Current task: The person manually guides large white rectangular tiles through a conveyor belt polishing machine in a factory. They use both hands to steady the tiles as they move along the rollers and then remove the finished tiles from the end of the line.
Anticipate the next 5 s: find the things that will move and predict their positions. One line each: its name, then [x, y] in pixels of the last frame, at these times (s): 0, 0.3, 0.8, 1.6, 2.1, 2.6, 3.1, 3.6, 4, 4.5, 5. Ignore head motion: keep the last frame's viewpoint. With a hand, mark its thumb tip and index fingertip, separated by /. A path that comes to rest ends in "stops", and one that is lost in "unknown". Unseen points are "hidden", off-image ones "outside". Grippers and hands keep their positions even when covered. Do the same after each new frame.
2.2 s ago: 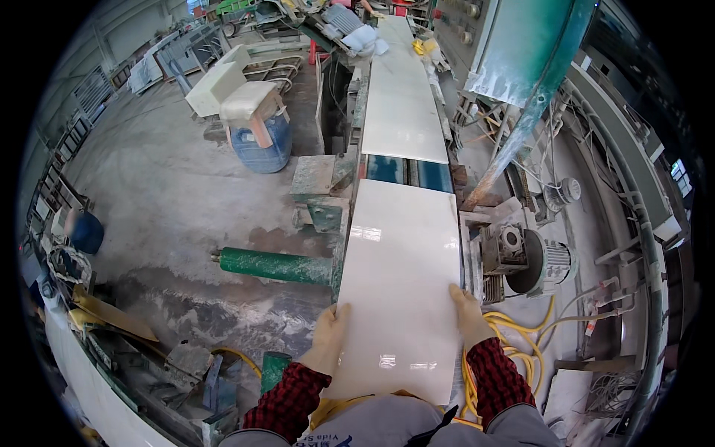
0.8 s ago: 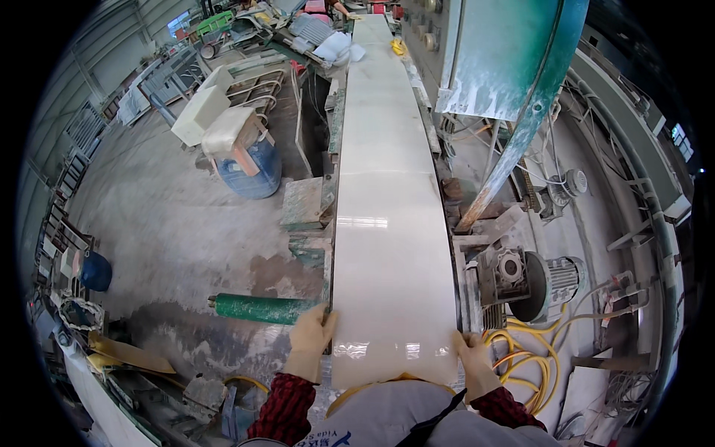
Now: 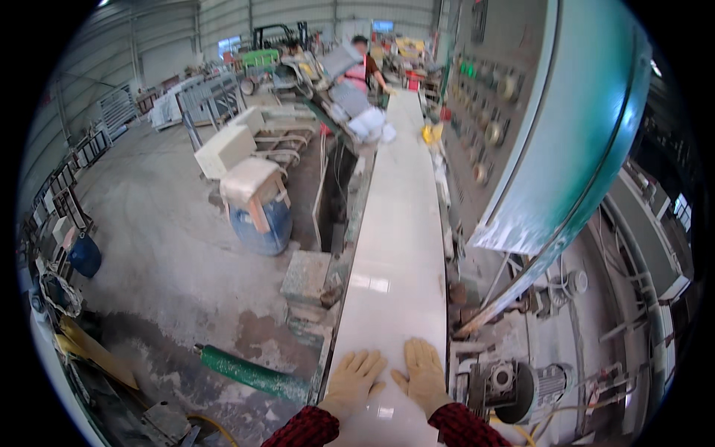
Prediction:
white polished rectangular tile: [389, 355] [390, 360] [393, 416] [397, 396] [403, 406] [402, 405] [404, 406] [404, 385] [377, 382] stops
left hand: [382, 383]/[383, 359] [376, 383]/[376, 362] [305, 425]/[307, 411] [349, 422]/[359, 407] [324, 417]/[338, 407] [400, 431]/[413, 422] [394, 429]/[403, 422] [328, 405]/[336, 395] [305, 396]/[311, 384] [280, 415]/[284, 405] outside
right hand: [393, 371]/[408, 343] [391, 368]/[405, 342] outside/[315, 424] [416, 431]/[420, 414] [423, 432]/[427, 417] outside outside outside outside outside outside

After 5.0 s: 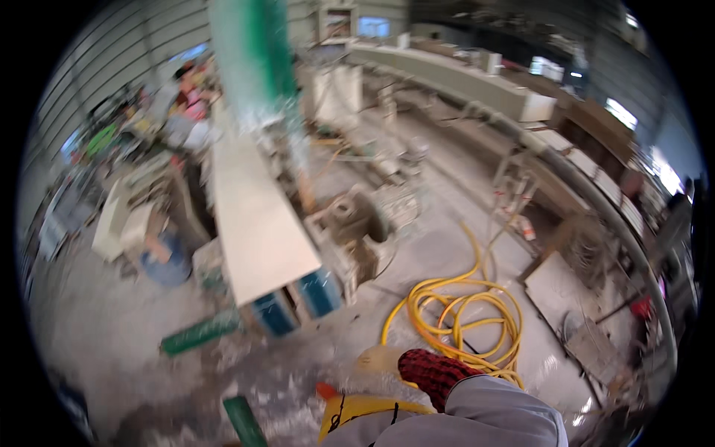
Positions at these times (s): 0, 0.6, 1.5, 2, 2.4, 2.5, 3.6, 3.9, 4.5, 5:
right hand: [362, 365]/[363, 363] [384, 402]/[393, 399] outside outside outside outside outside outside outside outside

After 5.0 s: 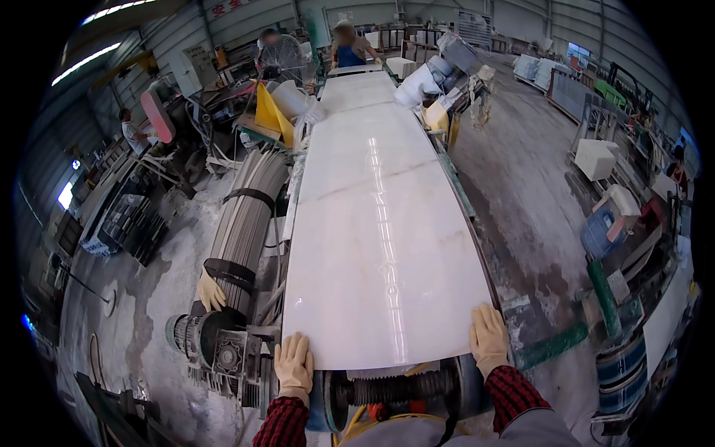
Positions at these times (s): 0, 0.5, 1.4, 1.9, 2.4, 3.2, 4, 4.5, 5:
white polished rectangular tile: [384, 295] [384, 295] [384, 295] [384, 295] [384, 295] [388, 307] [389, 317] [388, 325] [385, 331]
left hand: [309, 354]/[305, 339] [308, 355]/[305, 340] [309, 358]/[305, 344] [310, 359]/[305, 345] [310, 359]/[306, 346] [319, 350]/[307, 330] [318, 316]/[309, 297] [313, 315]/[306, 296] [310, 305]/[302, 290]
right hand: [473, 327]/[476, 312] [474, 327]/[477, 313] [474, 329]/[477, 316] [474, 330]/[477, 318] [475, 332]/[478, 321] [467, 336]/[474, 318] [461, 283]/[464, 266] [460, 276]/[464, 258] [472, 344]/[486, 325]

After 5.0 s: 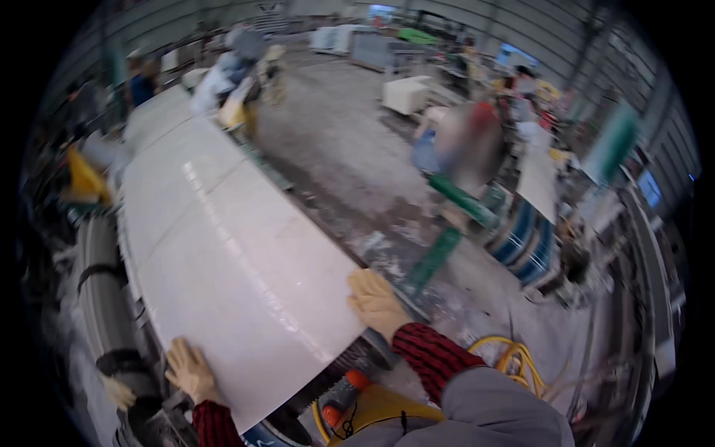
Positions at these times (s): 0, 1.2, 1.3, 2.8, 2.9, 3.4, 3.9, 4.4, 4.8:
white polished rectangular tile: [268, 335] [274, 329] [276, 329] [305, 365] [312, 367] [318, 355] [362, 316] [494, 236] [517, 260]
left hand: [194, 351]/[180, 341] [233, 396]/[215, 384] [234, 397]/[216, 385] [225, 355]/[214, 340] [238, 344]/[230, 328] [265, 351]/[253, 343] [306, 361]/[283, 369] [469, 240]/[461, 247] [490, 246]/[485, 252]
right hand: [352, 300]/[352, 277] [327, 358]/[325, 360] [323, 354]/[322, 357] [351, 399]/[347, 402] [348, 399]/[345, 402] [343, 396]/[335, 396] [383, 377]/[373, 369] [529, 263]/[522, 264] [553, 268]/[542, 274]

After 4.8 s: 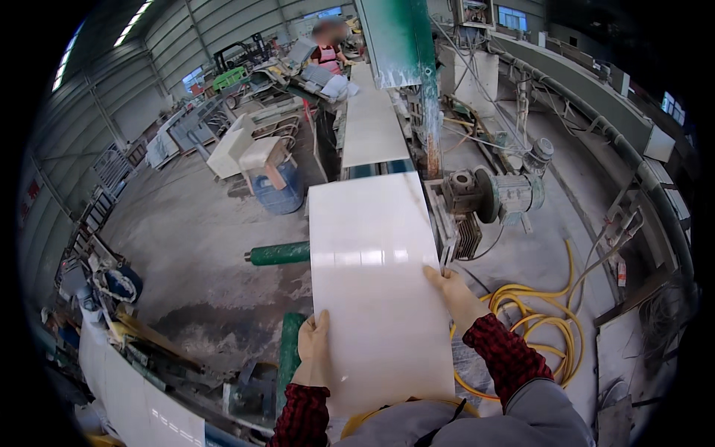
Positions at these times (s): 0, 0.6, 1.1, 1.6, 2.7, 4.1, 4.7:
white polished rectangular tile: [378, 288] [378, 233] [379, 213] [377, 204] [374, 183] [378, 209] [370, 188]
left hand: [324, 312]/[331, 315] [343, 254]/[350, 259] [349, 239]/[355, 245] [348, 229]/[350, 241] [376, 218]/[373, 201] [306, 312]/[290, 301] [355, 406]/[347, 411]
right hand: [426, 267]/[422, 278] [424, 228]/[426, 242] [438, 259]/[443, 273] [434, 251]/[433, 263] [417, 230]/[419, 219] [405, 219]/[404, 202] [353, 273]/[342, 263]

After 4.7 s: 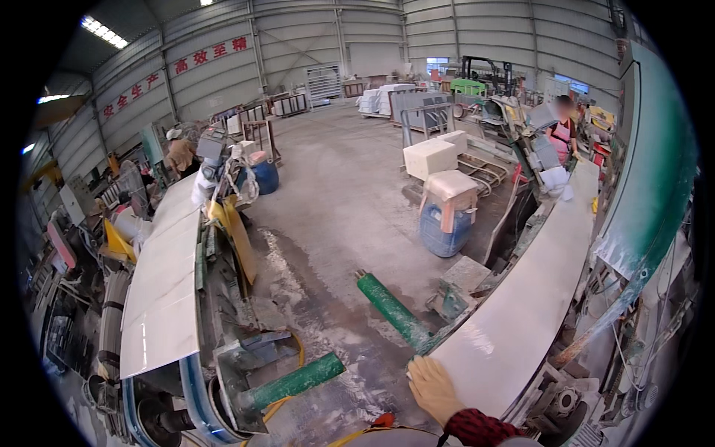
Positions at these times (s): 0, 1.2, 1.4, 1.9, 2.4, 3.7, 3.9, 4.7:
white polished rectangular tile: [497, 341] [489, 355] [495, 351] [497, 349] [511, 327] stops
left hand: [303, 438]/[296, 432] [353, 400]/[351, 396] [347, 411]/[343, 406] outside outside outside outside [140, 383]/[134, 375]
right hand: [412, 382]/[414, 367] [485, 431]/[490, 415] [470, 414]/[476, 398] [448, 390]/[453, 366] [469, 389]/[487, 375] [205, 358]/[202, 344] [209, 359]/[209, 345] [209, 367]/[206, 354]

